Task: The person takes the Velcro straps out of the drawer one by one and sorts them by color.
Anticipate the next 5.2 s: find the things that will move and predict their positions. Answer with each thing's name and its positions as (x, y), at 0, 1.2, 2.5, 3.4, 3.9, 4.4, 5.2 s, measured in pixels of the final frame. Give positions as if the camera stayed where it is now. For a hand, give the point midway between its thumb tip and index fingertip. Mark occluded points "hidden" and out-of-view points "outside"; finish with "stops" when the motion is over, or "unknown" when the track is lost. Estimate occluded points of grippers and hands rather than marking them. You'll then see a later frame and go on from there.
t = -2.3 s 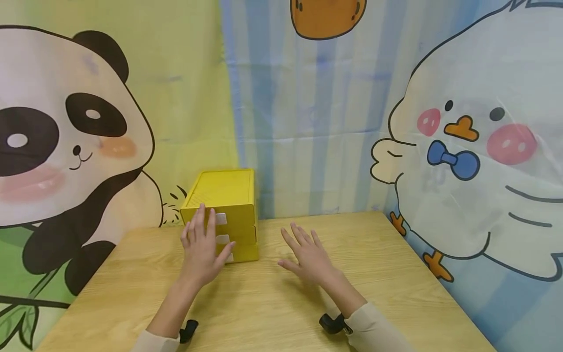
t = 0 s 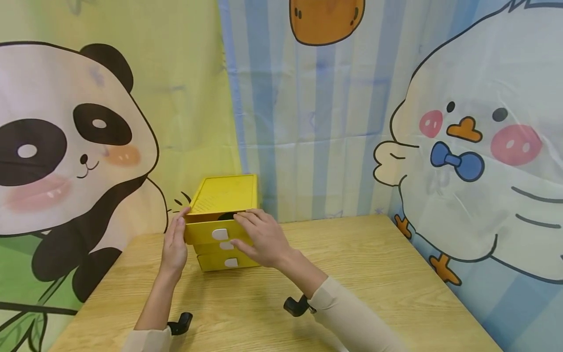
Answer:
yellow drawer with white tab: (221, 230) (217, 238) (217, 243) stops
black rolled Velcro strap: (228, 216) (228, 216) (228, 216) (228, 216) (224, 234) (226, 233) (228, 229)
right hand: (229, 229) (227, 238) (214, 257) (211, 231) (213, 245) (215, 240) (220, 241)

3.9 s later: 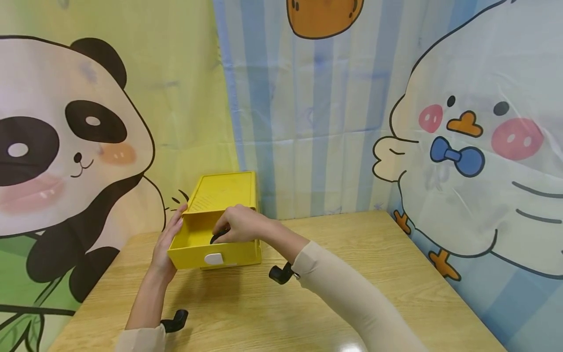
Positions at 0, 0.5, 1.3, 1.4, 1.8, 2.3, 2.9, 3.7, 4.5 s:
black rolled Velcro strap: (220, 236) (222, 234) (224, 231) (223, 228) (225, 216) (252, 194) (282, 199) (294, 219) (301, 227)
right hand: (211, 244) (213, 238) (218, 240) (218, 238) (220, 223) (246, 201) (276, 205) (289, 227) (297, 234)

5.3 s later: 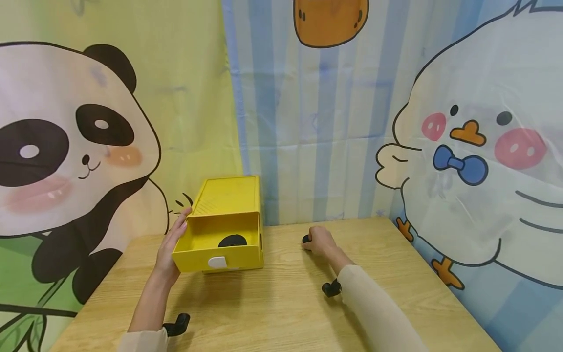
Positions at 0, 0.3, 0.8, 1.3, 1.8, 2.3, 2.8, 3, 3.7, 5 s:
black rolled Velcro strap: (232, 242) (232, 242) (232, 242) (232, 242) (232, 242) (232, 242) (232, 242) (232, 242) (231, 242) (236, 216)
right hand: (304, 245) (304, 245) (290, 221) (275, 204) (255, 202) (237, 220) (231, 235) (229, 240) (237, 245) (234, 223)

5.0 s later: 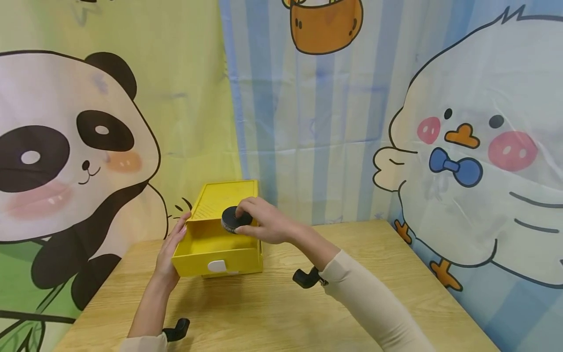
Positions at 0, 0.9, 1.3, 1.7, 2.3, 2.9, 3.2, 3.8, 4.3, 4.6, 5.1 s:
black rolled Velcro strap: (236, 219) (269, 201) (276, 205) (280, 212) (287, 224) (286, 238) (285, 242) (286, 244) (287, 248) stops
right hand: (234, 226) (266, 208) (272, 211) (277, 217) (283, 228) (282, 244) (282, 248) (283, 250) (284, 253) (283, 249) (274, 231)

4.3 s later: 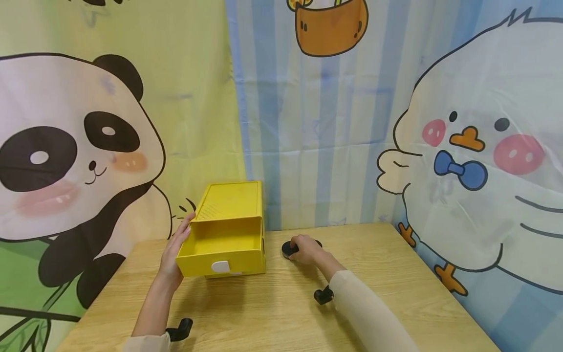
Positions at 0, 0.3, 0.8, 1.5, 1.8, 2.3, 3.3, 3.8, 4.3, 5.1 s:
yellow drawer with white tab: (222, 253) (222, 253) (222, 253) (222, 253) (222, 253) (222, 253) (221, 253) (221, 249) (223, 242) (227, 233)
right hand: (287, 254) (287, 250) (277, 232) (270, 230) (259, 229) (240, 247) (220, 267) (220, 258) (223, 248) (226, 234)

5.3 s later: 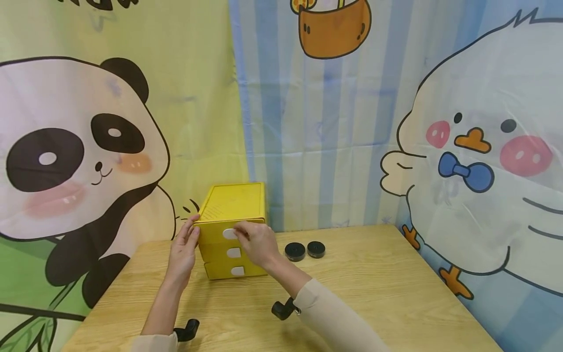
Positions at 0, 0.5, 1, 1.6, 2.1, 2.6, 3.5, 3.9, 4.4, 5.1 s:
yellow drawer with white tab: (233, 251) (233, 251) (233, 251) (232, 253) (230, 258) (227, 265) (226, 273) (226, 276) stops
right hand: (229, 233) (230, 231) (234, 242) (233, 254) (231, 262) (231, 272) (229, 286) (230, 290) (222, 285) (231, 251)

